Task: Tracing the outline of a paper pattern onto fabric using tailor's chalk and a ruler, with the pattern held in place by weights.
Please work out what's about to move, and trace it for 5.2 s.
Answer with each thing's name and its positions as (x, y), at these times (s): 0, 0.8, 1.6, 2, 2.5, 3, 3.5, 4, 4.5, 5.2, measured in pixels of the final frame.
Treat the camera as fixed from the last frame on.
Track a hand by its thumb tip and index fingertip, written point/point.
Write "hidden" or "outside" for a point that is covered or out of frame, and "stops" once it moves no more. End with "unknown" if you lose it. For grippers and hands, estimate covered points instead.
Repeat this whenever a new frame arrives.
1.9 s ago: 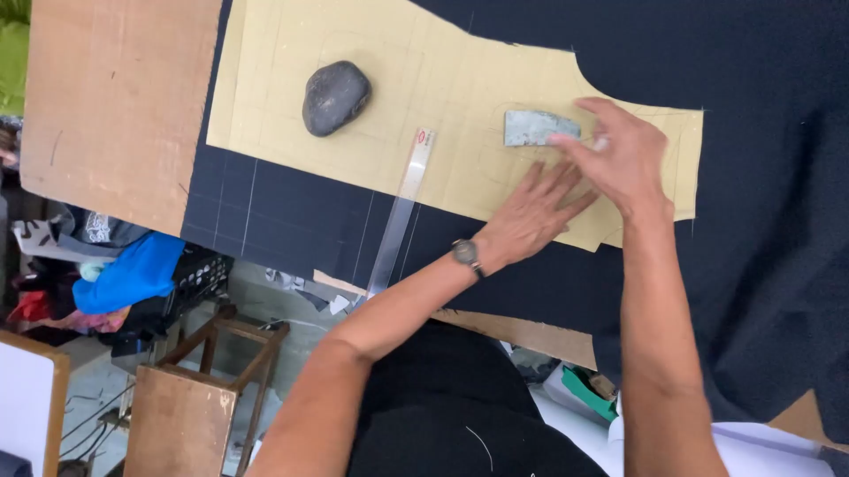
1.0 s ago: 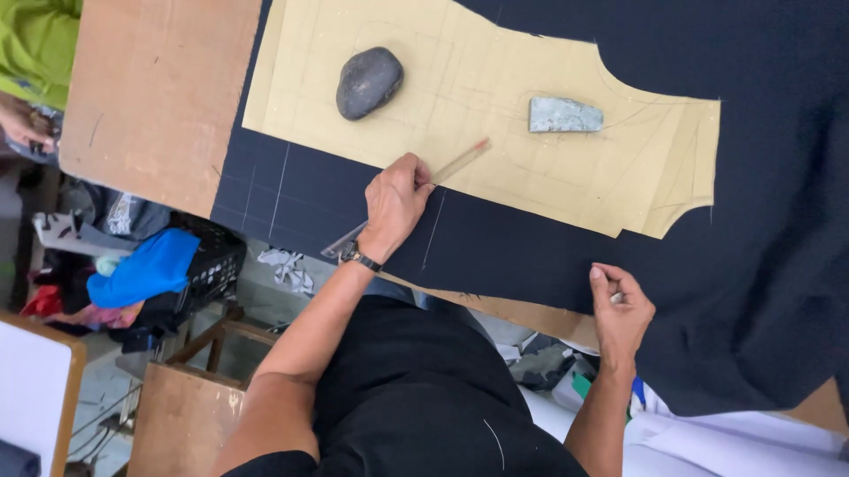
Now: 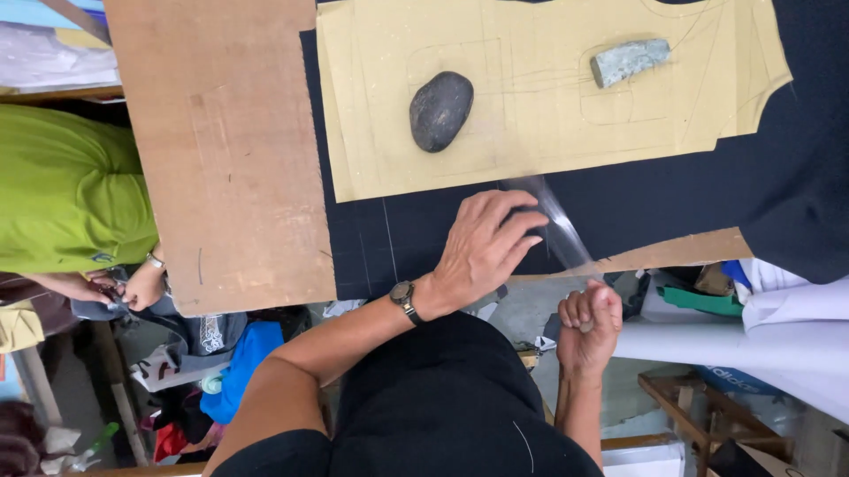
clear plastic ruler: (560, 228) (461, 171) (407, 158) (405, 157) (392, 159) (396, 158) (400, 159) (406, 151) (407, 149) (400, 153)
white tailor's chalk: (580, 310) (527, 382) (423, 301) (410, 312) (413, 319) (416, 320) (418, 320) (418, 315) stops
left hand: (537, 235)/(547, 218) (424, 178)/(436, 169) (381, 158)/(379, 148) (384, 157)/(394, 157) (408, 196)/(414, 177) (414, 191)/(419, 179) (417, 178)/(418, 171) (415, 158)/(415, 157) (416, 158)/(416, 160) (405, 178)/(410, 176)
right hand: (602, 291)/(592, 281) (524, 365)/(518, 362) (418, 296)/(420, 296) (404, 305)/(412, 302) (410, 311)/(415, 309) (414, 313)/(418, 312) (415, 313)/(420, 312) (416, 308)/(420, 306) stops

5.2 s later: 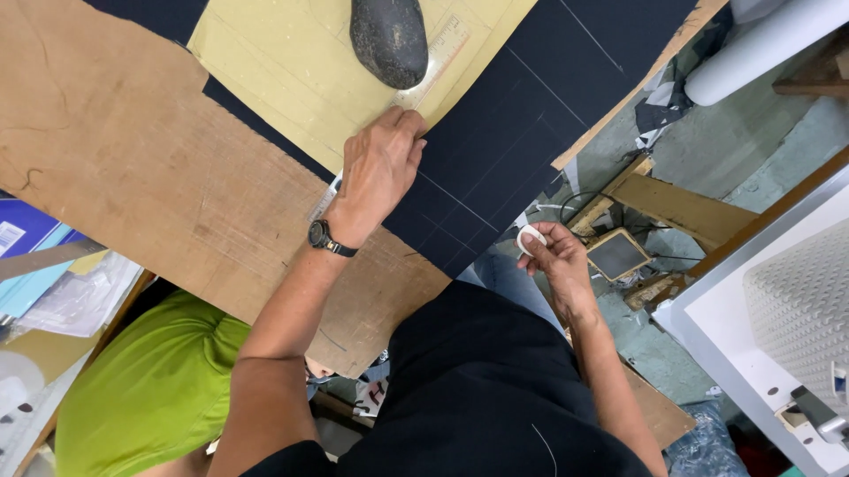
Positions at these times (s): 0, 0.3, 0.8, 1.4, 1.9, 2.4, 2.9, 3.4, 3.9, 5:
white tailor's chalk: (531, 238) (530, 239) (526, 238) (515, 239) (434, 198) (396, 196) (392, 200) (391, 199) (388, 199) (414, 163)
left hand: (418, 139)/(421, 133) (399, 147)/(403, 143) (378, 148)/(386, 139) (393, 171)/(398, 155) (345, 154)/(398, 124) (357, 189)/(405, 134) (358, 186)/(403, 129) (359, 189)/(407, 125) (359, 187)/(408, 128) (367, 153)/(406, 124)
right hand: (524, 235)/(525, 229) (523, 236)/(525, 230) (520, 236)/(522, 229) (511, 235)/(514, 227) (434, 207)/(438, 195) (400, 198)/(401, 190) (397, 200)/(397, 194) (392, 197)/(396, 190) (387, 193)/(393, 191) (417, 157)/(420, 154)

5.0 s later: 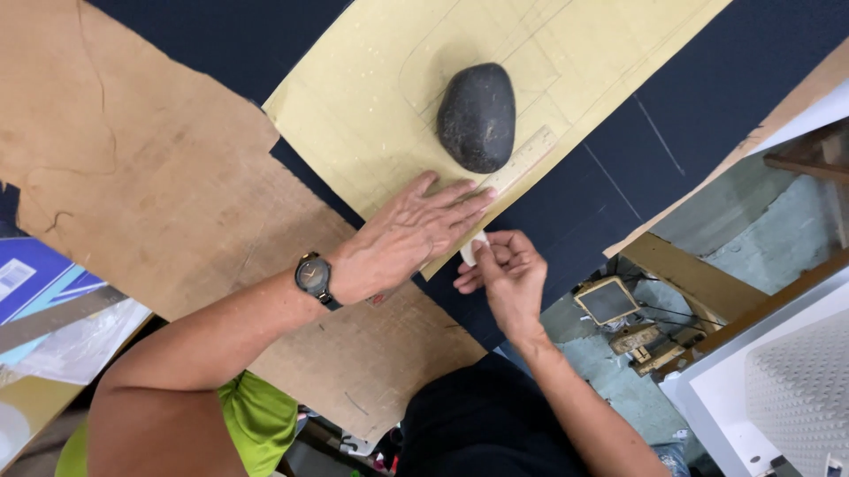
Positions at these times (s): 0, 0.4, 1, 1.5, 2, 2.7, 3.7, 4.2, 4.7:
clear plastic ruler: (464, 215) (461, 219) (459, 217) (459, 215) (465, 214) (506, 177) (546, 137) stops
white tailor's chalk: (474, 248) (485, 235) (520, 217) (491, 233) (494, 227) (528, 198) (529, 196) (527, 197) (517, 208)
left hand: (434, 240)/(477, 216) (428, 244)/(480, 213) (416, 258)/(474, 213) (422, 259)/(478, 211) (430, 247)/(482, 211) (477, 226)/(533, 166) (503, 185)/(570, 121) stops
right hand: (478, 244)/(479, 239) (492, 230)/(491, 227) (530, 220)/(534, 207) (496, 231)/(499, 215) (500, 224)/(503, 213) (533, 193)/(536, 184) (535, 193)/(534, 183) (534, 194)/(536, 185) (522, 206)/(523, 196)

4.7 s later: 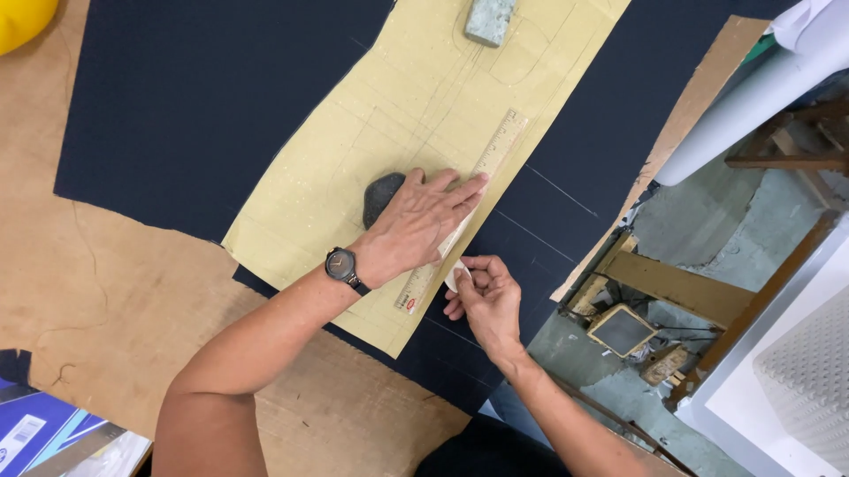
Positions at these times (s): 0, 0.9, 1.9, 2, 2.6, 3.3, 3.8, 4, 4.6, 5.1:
clear plastic ruler: (462, 212) (462, 209) (460, 211) (459, 214) (462, 209) (464, 209) (500, 134) (518, 121) (525, 115) (527, 111)
white tailor's chalk: (456, 276) (489, 221) (487, 229) (504, 201) (524, 169) stops
left hand: (432, 260)/(477, 196) (436, 265)/(478, 195) (433, 253)/(474, 198) (437, 242)/(475, 197) (447, 222)/(477, 198) (438, 232)/(473, 197) (469, 183)/(522, 106) (484, 174)/(549, 87) (490, 167)/(554, 83) (493, 163)/(558, 82)
right hand: (459, 273)/(460, 263) (493, 217)/(494, 208) (491, 223)/(490, 211) (508, 197)/(507, 187) (528, 165)/(527, 156) stops

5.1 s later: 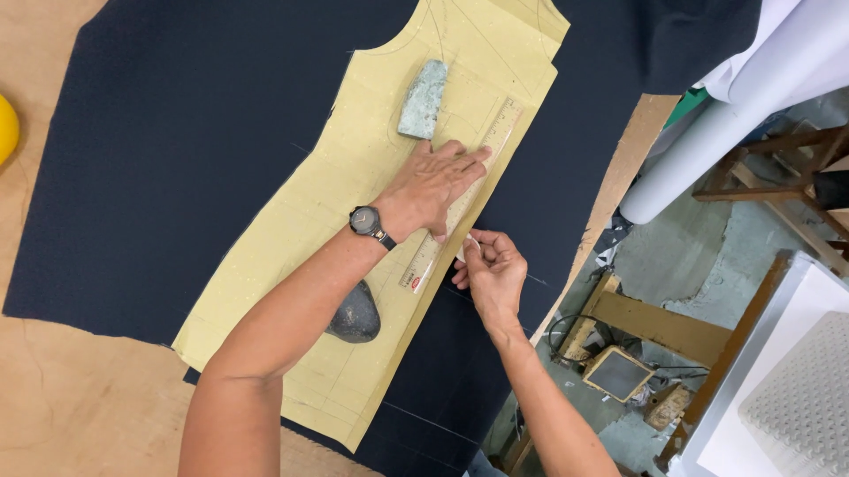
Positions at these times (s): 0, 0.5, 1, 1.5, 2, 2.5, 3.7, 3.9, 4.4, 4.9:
clear plastic ruler: (462, 195) (461, 194) (459, 195) (463, 187) (461, 187) (460, 197) (500, 121) stops
white tailor's chalk: (468, 248) (464, 248) (489, 201) (481, 212) (502, 175) stops
left hand: (435, 244)/(486, 167) (435, 245)/(484, 168) (433, 250)/(483, 165) (437, 234)/(485, 163) (428, 220)/(475, 180) (435, 219)/(479, 180) (481, 174)/(519, 100) stops
right hand: (468, 243)/(468, 235) (468, 242)/(466, 235) (493, 194)/(490, 188) (486, 204)/(480, 201) (509, 175)/(504, 168) (522, 169)/(511, 171) (513, 163)/(508, 168) stops

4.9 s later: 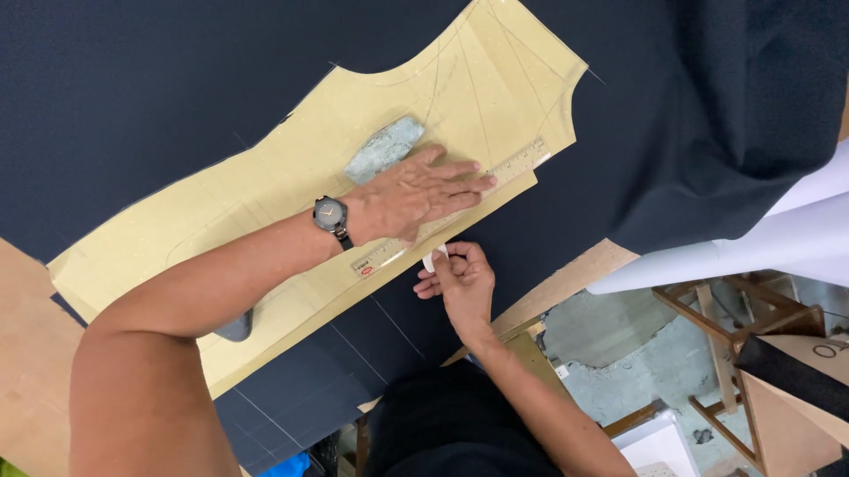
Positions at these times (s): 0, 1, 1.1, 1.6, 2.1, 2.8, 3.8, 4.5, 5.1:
white tailor's chalk: (434, 258) (432, 260) (431, 259) (454, 244) (464, 237) (483, 224) (484, 225) (496, 216) (526, 201)
left hand: (408, 242)/(475, 199) (409, 246)/(480, 198) (410, 246)/(482, 196) (412, 241)/(475, 200) (418, 230)/(475, 200) (417, 234)/(476, 198) (411, 242)/(479, 195) (419, 228)/(481, 197) (417, 225)/(479, 197)
right hand: (439, 253)/(441, 249) (435, 256)/(438, 252) (437, 254)/(439, 252) (461, 238)/(463, 236) (467, 230)/(468, 230) (486, 220)/(485, 218) (488, 220)/(489, 219) (500, 212)/(501, 209) (533, 198)/(533, 196)

